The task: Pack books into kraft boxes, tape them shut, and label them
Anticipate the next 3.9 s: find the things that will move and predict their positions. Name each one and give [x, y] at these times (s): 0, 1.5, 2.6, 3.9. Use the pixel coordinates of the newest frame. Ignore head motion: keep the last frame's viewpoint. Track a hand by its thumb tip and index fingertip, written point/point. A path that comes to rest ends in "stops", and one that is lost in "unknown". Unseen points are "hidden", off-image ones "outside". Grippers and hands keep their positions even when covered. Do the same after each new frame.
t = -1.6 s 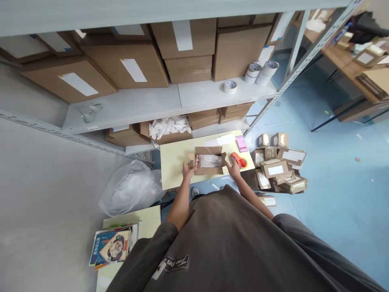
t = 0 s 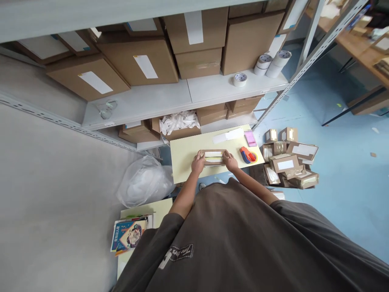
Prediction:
orange and blue tape dispenser: [247, 155] [248, 153] [219, 158] [223, 155]
left hand: [205, 160]/[206, 155] [207, 159]/[202, 154] [208, 154]/[210, 155] [212, 151]/[214, 155]
right hand: [226, 161]/[222, 153] [245, 157]/[245, 155] [219, 160]/[221, 159] [224, 158]/[225, 156]

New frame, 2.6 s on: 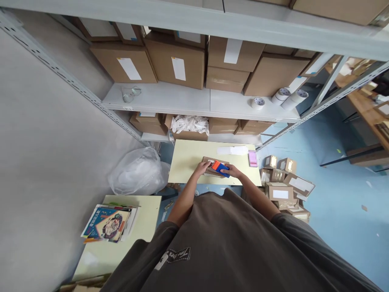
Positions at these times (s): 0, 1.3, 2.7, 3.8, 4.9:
small kraft cardboard box: [212, 167] [214, 167] hidden [203, 163] [228, 166]
orange and blue tape dispenser: [220, 169] [225, 167] [219, 166] [218, 162] [261, 177]
right hand: [220, 171]/[222, 170] [225, 171]/[227, 169] [217, 168]/[220, 167] [218, 163]/[223, 163] [255, 176]/[263, 179]

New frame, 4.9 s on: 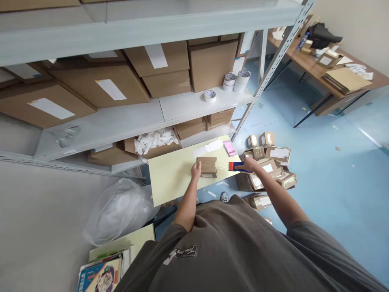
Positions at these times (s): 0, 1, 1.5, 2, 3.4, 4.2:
small kraft cardboard box: [207, 167] [199, 171] [208, 168] hidden [198, 166] [185, 161]
orange and blue tape dispenser: [239, 166] [203, 169] [237, 167] [200, 163] [224, 161] [222, 164]
left hand: [199, 162]/[200, 163] [189, 168]/[189, 167] [197, 165]/[196, 165] unknown
right hand: [233, 168]/[241, 166] [199, 171]/[205, 166] [234, 169]/[242, 166] [197, 166]/[206, 162] [219, 165]/[223, 163] [193, 171]/[194, 161]

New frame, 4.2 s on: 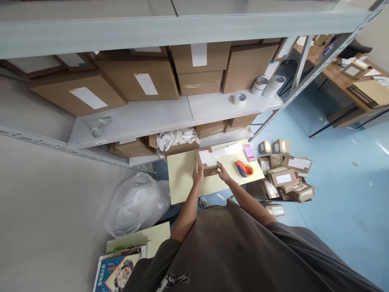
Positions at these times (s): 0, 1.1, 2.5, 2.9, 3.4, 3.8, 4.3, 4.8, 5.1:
white shipping label: [219, 152] [223, 151] [212, 153] [214, 157] [211, 149] [210, 149] [213, 148] [226, 157] [231, 156]
left hand: [202, 167]/[197, 163] [221, 154]/[219, 148] [216, 149]/[213, 152] [218, 154]/[218, 148] [212, 154]/[211, 156] [209, 155]/[206, 158] [213, 155]/[211, 158] [228, 156]/[227, 155] [234, 156]/[235, 155]
right hand: [215, 172]/[215, 162] [231, 157]/[229, 148] [236, 145]/[233, 144] [221, 154]/[221, 155] [219, 154]/[220, 157] [222, 157]/[221, 158] [225, 158]/[224, 159] [233, 155]/[231, 159] [238, 154]/[235, 158]

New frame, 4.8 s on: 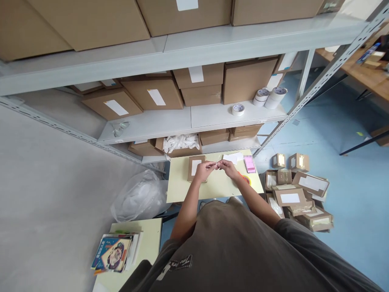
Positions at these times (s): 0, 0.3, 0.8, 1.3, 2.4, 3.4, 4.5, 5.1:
white shipping label: [213, 165] [218, 164] [223, 165] [225, 164] [219, 163] [161, 170] [194, 169] [194, 170]
label backing paper: hidden hidden hidden hidden [226, 159] [192, 144] hidden hidden
left hand: [215, 164]/[215, 163] [220, 165]/[221, 164] [226, 164]/[227, 163] [228, 163]/[228, 163] [215, 161]/[215, 164] [160, 173]/[164, 173] [189, 175]/[189, 180] [188, 176]/[189, 180]
right hand: [217, 163]/[217, 167] [222, 163]/[221, 167] [228, 162]/[227, 166] [228, 162]/[228, 165] [226, 162]/[228, 165] [192, 144]/[193, 142] [194, 174]/[197, 172] [196, 176]/[199, 172]

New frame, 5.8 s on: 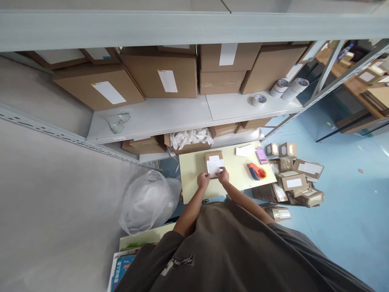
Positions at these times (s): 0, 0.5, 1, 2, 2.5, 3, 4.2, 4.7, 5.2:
small kraft cardboard box: [215, 164] [215, 164] [215, 165] [203, 163] [259, 161] [334, 216] hidden hidden hidden
left hand: [209, 174]/[209, 177] [209, 174]/[206, 176] [213, 170]/[211, 162] [204, 171]/[198, 163] [256, 171]/[252, 159] [327, 219]/[326, 209] [248, 164]/[244, 156] [223, 159]/[220, 152] [243, 170]/[242, 164]
right hand: [217, 173]/[219, 169] [215, 173]/[219, 165] [221, 186]/[217, 175] [208, 172]/[207, 166] [259, 173]/[262, 168] [330, 224]/[333, 223] [277, 166]/[278, 159] [250, 158]/[251, 151] [255, 174]/[256, 170]

